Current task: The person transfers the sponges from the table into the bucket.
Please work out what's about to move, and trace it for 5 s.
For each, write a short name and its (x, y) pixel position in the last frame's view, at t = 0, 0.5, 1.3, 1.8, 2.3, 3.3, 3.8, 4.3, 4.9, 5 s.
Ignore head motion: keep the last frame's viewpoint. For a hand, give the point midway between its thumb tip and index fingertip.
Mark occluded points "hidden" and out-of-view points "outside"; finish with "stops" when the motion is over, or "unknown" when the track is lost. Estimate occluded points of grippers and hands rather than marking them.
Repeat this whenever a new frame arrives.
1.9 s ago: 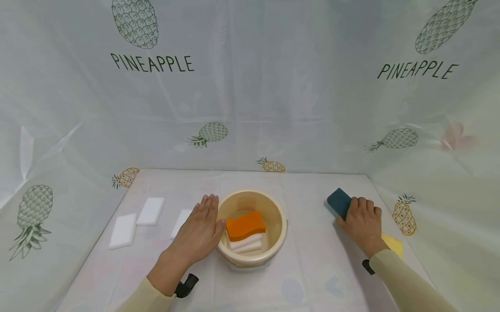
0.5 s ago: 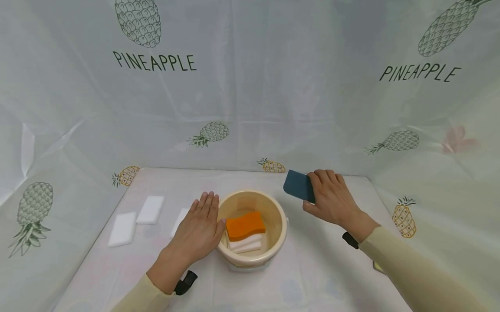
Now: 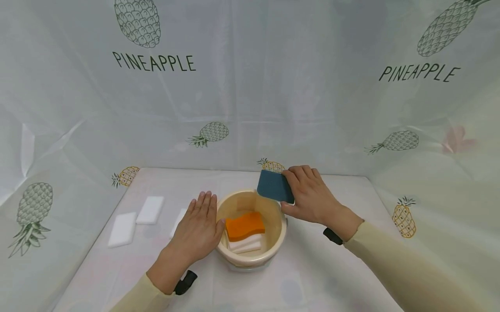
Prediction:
teal scouring sponge: (276, 186) (253, 204) (246, 213) (246, 220) stops
yellow sponge: (387, 253) (387, 253) (387, 253) (387, 253) (387, 253) (387, 253) (387, 253) (386, 250) (381, 246) (379, 244)
right hand: (286, 189) (260, 204) (252, 213) (251, 214) (260, 203) (348, 218) (385, 257) (396, 271) (394, 265) (394, 264)

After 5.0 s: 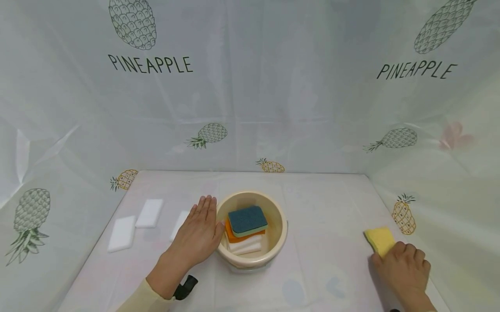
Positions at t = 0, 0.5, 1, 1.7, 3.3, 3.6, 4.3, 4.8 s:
yellow sponge: (383, 244) (367, 225) (337, 211) (307, 195) (255, 212) (254, 216) (251, 233) (248, 232)
right hand: (395, 261) (383, 240) (351, 219) (319, 199) (265, 215) (262, 219) (258, 233) (256, 234)

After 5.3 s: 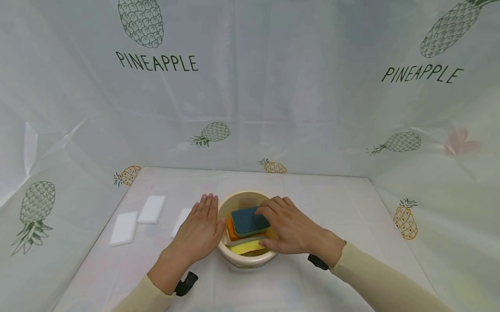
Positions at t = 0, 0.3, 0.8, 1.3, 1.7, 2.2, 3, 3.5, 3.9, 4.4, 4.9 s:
white foam sponge: (123, 228) (123, 228) (123, 228) (123, 228) (123, 228) (123, 228) (123, 228) (125, 227) (127, 225) (125, 215) (134, 201)
right hand: (259, 230) (264, 222) (276, 211) stops

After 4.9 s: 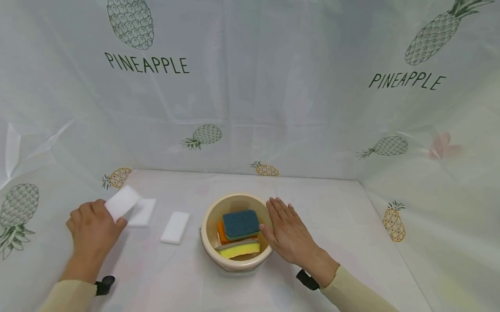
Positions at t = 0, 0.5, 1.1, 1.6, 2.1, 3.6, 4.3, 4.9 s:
white foam sponge: (122, 204) (157, 186) (203, 192) (231, 204) (242, 215) (238, 217) stops
left hand: (105, 215) (141, 196) (188, 199) (217, 207) (230, 218) (176, 210) (167, 237) (167, 242)

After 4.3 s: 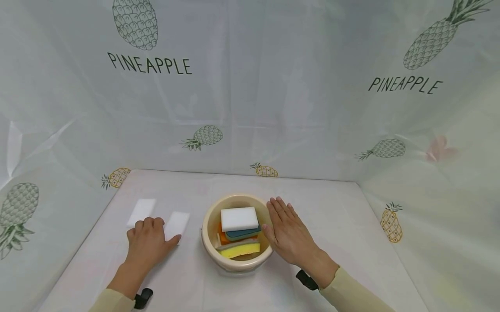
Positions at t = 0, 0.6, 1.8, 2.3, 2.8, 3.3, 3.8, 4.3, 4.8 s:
white foam sponge: (177, 225) (177, 226) (177, 203) (184, 191) (218, 207) (237, 231) (242, 237) (243, 240) (242, 241)
left hand: (167, 238) (166, 243) (161, 209) (168, 199) (202, 213) (222, 236) (231, 242) (235, 243) (221, 224)

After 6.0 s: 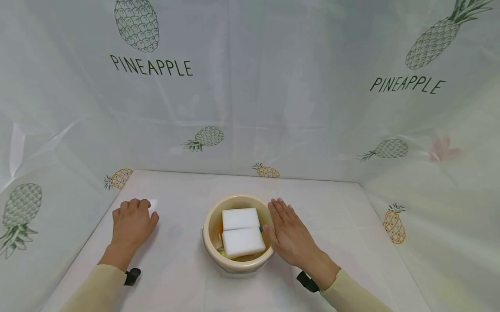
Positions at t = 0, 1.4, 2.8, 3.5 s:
white foam sponge: (152, 205) (144, 212) (175, 191) (217, 189)
left hand: (148, 213) (135, 227) (159, 199) (198, 196)

